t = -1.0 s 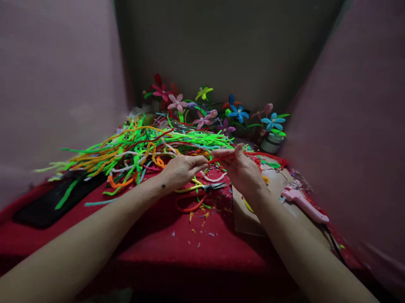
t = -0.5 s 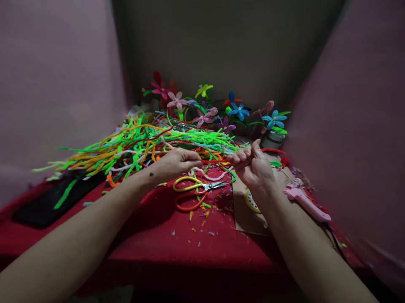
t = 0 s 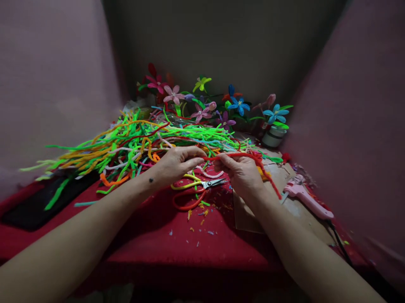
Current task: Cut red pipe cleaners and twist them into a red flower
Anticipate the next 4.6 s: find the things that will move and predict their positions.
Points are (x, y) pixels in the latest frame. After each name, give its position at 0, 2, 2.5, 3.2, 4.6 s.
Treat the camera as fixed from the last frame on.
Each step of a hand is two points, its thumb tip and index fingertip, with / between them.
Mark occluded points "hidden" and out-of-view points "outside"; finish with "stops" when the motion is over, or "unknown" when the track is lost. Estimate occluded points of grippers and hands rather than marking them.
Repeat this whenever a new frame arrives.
red pipe cleaner: (244, 155) (233, 151) (257, 150) (257, 148) (263, 151)
scissors with red and yellow handles: (197, 188) (182, 152) (200, 160) (204, 166) (201, 161)
left hand: (205, 162)/(207, 164) (188, 160)/(189, 151) (196, 165)/(201, 155) (196, 168)/(202, 162) (200, 169)/(201, 167)
right hand: (221, 154)/(218, 158) (235, 153)/(237, 150) (236, 152)/(237, 150) (235, 153)/(242, 150) (238, 151)/(246, 150)

